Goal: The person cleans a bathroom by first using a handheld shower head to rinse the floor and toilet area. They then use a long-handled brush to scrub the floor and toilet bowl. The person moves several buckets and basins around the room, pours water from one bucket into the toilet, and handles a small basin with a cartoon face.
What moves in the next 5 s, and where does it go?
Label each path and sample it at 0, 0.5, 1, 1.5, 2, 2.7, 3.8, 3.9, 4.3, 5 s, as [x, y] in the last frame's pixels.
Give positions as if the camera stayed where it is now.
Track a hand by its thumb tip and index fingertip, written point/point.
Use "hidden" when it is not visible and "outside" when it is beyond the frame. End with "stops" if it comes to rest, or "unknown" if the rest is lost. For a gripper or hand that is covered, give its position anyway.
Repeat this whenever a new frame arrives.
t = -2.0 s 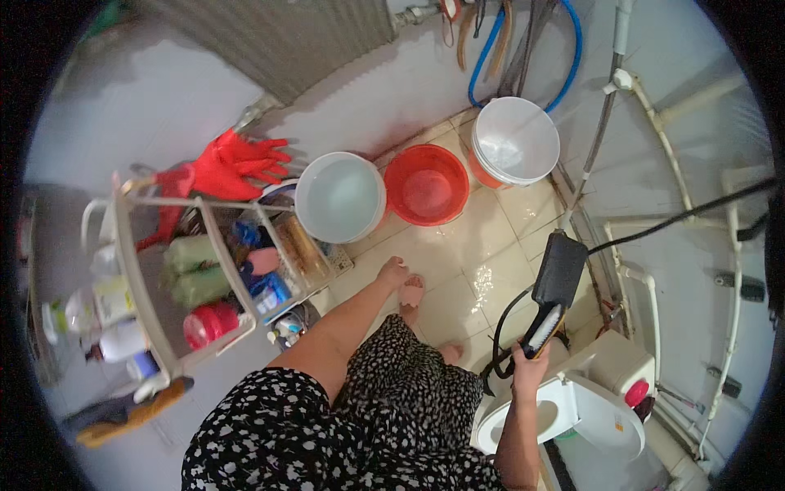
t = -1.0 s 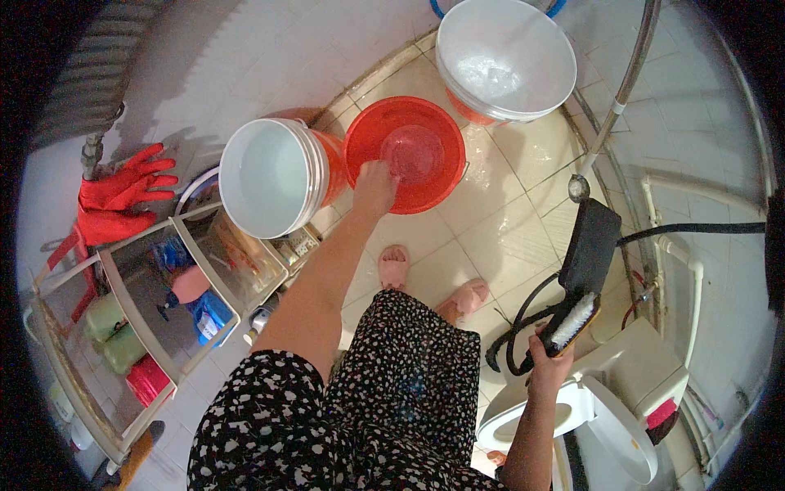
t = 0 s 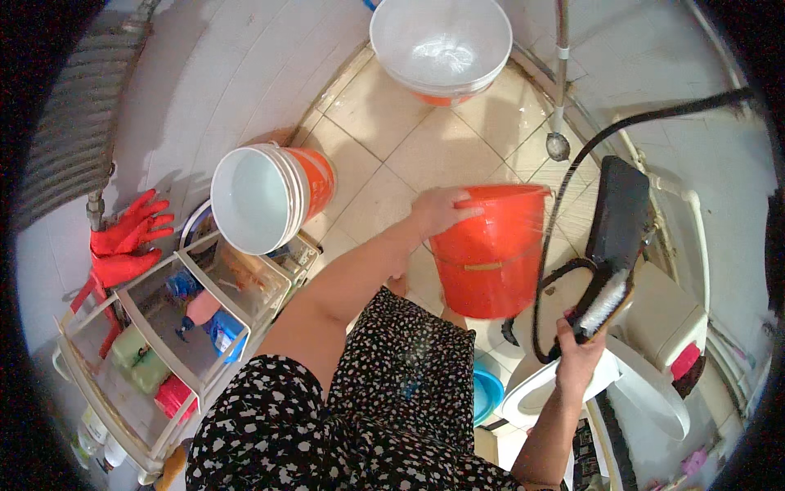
black handheld shower head: [618, 221] [652, 272] [646, 291] [603, 284] [489, 219] [209, 85] [122, 316] [140, 325] [141, 335] [191, 263]
wooden scrub brush with white bristles: [605, 306] [636, 350] [625, 351] [575, 351] [487, 407] outside [627, 464] [628, 462] [629, 462] [657, 446]
red plastic bucket: [489, 249] [545, 313] [534, 194] [538, 170] stops
left hand: [476, 214]/[464, 210] [528, 249]/[522, 260] [544, 231]/[532, 224] [516, 304]/[522, 289] [482, 321]/[476, 298] [270, 224]/[251, 193] [194, 359]/[172, 333] [215, 368]/[193, 345] [210, 376]/[196, 354] [243, 310]/[229, 290]
right hand: [564, 321]/[577, 312] [612, 360]/[627, 348] [599, 361]/[612, 352] [552, 367]/[572, 352] [475, 432]/[508, 411] outside/[562, 488] [606, 472]/[614, 456] [606, 472]/[614, 455] [605, 472]/[614, 455] [625, 460]/[636, 435]

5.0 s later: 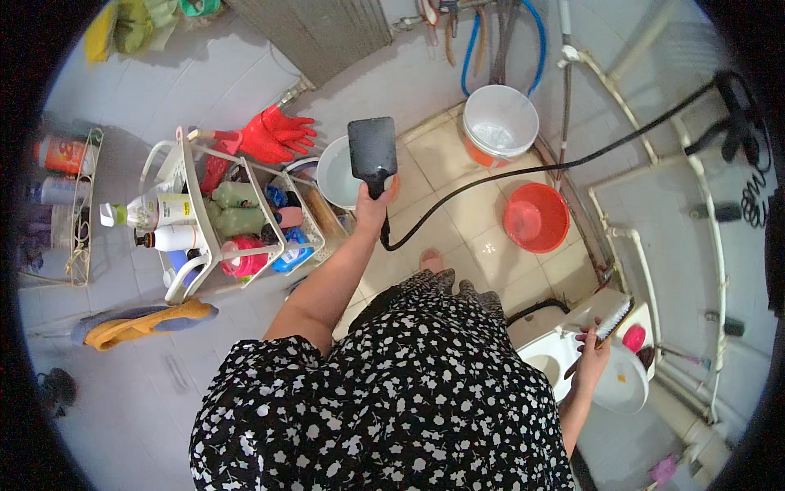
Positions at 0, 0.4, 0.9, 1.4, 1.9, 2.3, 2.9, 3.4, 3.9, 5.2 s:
black handheld shower head: [373, 156] [364, 207] [333, 328] [343, 309] [354, 319] [358, 324] [353, 290] [363, 296] [359, 300] [336, 217]
wooden scrub brush with white bristles: [612, 322] [605, 216] [533, 176] [425, 230] [404, 271] [424, 216] [422, 179] [401, 179] [412, 185] [436, 203]
stack of white and orange buckets: [347, 174] [347, 174] [347, 174] [347, 174] [347, 174] [347, 174] [347, 174] [356, 173] [366, 180] [420, 214]
left hand: [389, 190]/[379, 182] [390, 232]/[379, 228] [373, 320]/[367, 323] [382, 297]/[372, 301] [387, 302]/[380, 304] [390, 306]/[384, 309] [386, 280]/[379, 279] [393, 285]/[386, 282] [390, 290]/[383, 288] [369, 220]/[362, 220]
right hand: [591, 329]/[595, 320] [591, 236]/[590, 227] [541, 202]/[534, 192] [444, 251]/[440, 245] [424, 285]/[413, 275] [431, 235]/[428, 231] [415, 189]/[415, 192] [384, 188]/[390, 190] [401, 196]/[403, 198] [436, 223]/[431, 212]

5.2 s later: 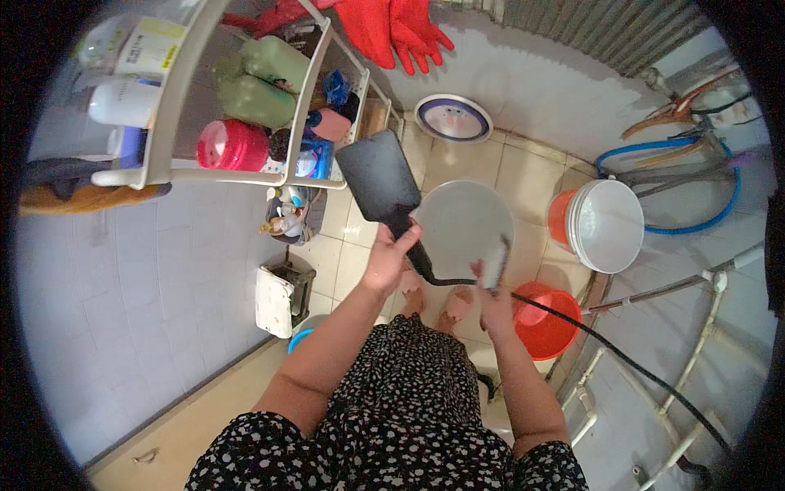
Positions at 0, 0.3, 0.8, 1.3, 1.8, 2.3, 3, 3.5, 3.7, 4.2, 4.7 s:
black handheld shower head: [383, 187] [388, 190] [466, 163] [603, 154] [658, 173] [441, 193] [289, 266] [298, 245] [299, 246] [299, 251] [263, 268]
wooden scrub brush with white bristles: [494, 265] [425, 260] [493, 231] [619, 223] [655, 249] [508, 253] [335, 282] [327, 253] [324, 256] [325, 257] [298, 262]
nested pastel basins: [322, 367] [322, 367] [322, 367] [322, 367] [322, 367] [322, 367] [322, 367] [312, 374] [313, 372] [305, 379] [267, 431]
left hand: [416, 228]/[408, 218] [424, 235]/[430, 226] [399, 263]/[396, 237] [344, 306]/[348, 288] [356, 299]/[361, 282] [356, 344]/[358, 338] [326, 396]/[325, 392] [323, 397]/[314, 403] [323, 385]/[315, 393] [343, 359]/[342, 359] [337, 409]/[336, 405]
right hand: [476, 286]/[481, 266] [428, 287]/[435, 237] [490, 262]/[501, 223] [603, 249]/[607, 225] [635, 272]/[647, 245] [509, 281]/[501, 243] [351, 302]/[334, 277] [345, 278]/[334, 255] [336, 276]/[335, 260] [339, 279]/[332, 258] [315, 280]/[305, 263]

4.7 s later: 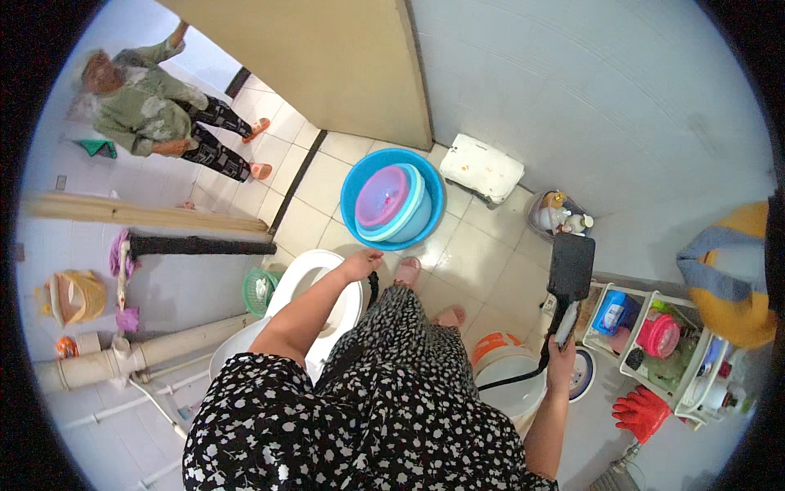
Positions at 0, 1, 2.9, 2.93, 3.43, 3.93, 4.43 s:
black handheld shower head: [570, 273] [582, 294] [539, 202] [531, 201] [493, 181] [506, 197] [513, 267]
wooden scrub brush with white bristles: [567, 324] [572, 337] [544, 252] [538, 250] [497, 227] [499, 229] [503, 290]
left hand: [380, 261]/[381, 253] [367, 266]/[366, 255] [426, 272]/[426, 262] [435, 271]/[434, 259] [490, 204]/[484, 203] [492, 205]/[490, 207] [527, 217]/[524, 211]
right hand: [551, 339]/[562, 325] [557, 354]/[570, 338] [538, 274]/[551, 252] [532, 273]/[545, 250] [495, 246]/[507, 225] [497, 247]/[510, 237] [498, 299]/[511, 294]

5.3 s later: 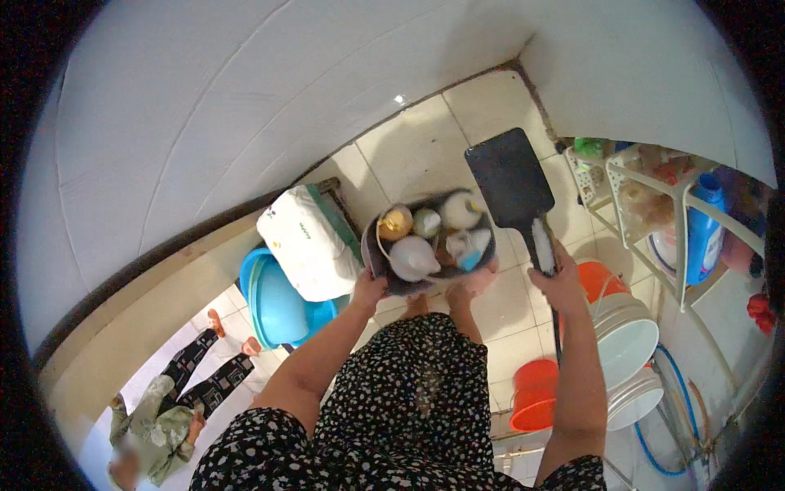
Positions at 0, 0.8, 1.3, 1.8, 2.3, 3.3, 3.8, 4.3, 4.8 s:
black handheld shower head: [513, 185] [368, 237] [394, 201] [402, 171] [512, 175] [545, 261] [455, 251] [349, 264] [355, 332]
wooden scrub brush with white bristles: [543, 247] [431, 276] [447, 245] [441, 225] [533, 232] [549, 311] [484, 300] [400, 320] [421, 386]
gray basket of toiletries: [428, 241] [374, 320] [334, 324] [330, 320] [371, 298] [488, 113] [497, 105] stops
left hand: [385, 281]/[383, 266] [330, 357]/[331, 337] [312, 379]/[311, 368] [313, 384]/[312, 373] [345, 357]/[346, 342] [446, 156]/[445, 149] [419, 141]/[414, 131] [346, 374]/[349, 346] [271, 441]/[275, 419]
right hand: [531, 272]/[541, 242] [454, 283]/[438, 251] [447, 275]/[446, 238] [447, 251]/[451, 217] [519, 256]/[534, 231] [536, 321]/[548, 302] [496, 311]/[498, 286] [417, 348]/[418, 309] [429, 421]/[438, 378]

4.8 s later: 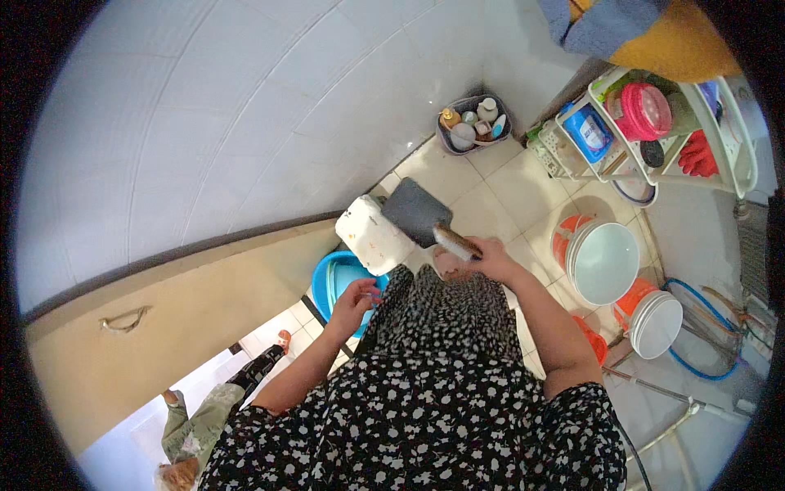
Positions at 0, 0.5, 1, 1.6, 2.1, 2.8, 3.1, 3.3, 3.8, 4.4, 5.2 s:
black handheld shower head: [420, 214] [525, 191] [546, 223] [550, 343] [574, 384] [621, 375] [628, 381] [626, 391] [590, 369] [574, 365] [670, 387]
wooden scrub brush with white bristles: [456, 243] [545, 237] [538, 272] [525, 373] [543, 407] [592, 394] [600, 398] [596, 407] [557, 388] [539, 377] [637, 381]
left hand: [371, 297]/[375, 280] [374, 229]/[383, 215] [397, 151]/[409, 146] [431, 210]/[444, 208] [477, 211]/[487, 209] [602, 241]/[604, 239] [608, 248]/[612, 248] [602, 246]/[606, 249] [621, 300]/[622, 300] [628, 299]/[623, 302] [658, 389]/[650, 386]
right hand: [466, 266]/[465, 240] [540, 261]/[546, 241] [521, 292]/[536, 276] [506, 382]/[522, 375] [528, 410]/[542, 405] [580, 393]/[587, 390] [585, 400]/[592, 396] [584, 406]/[590, 402] [544, 390]/[553, 385] [526, 375]/[538, 375] [627, 377]/[636, 378]

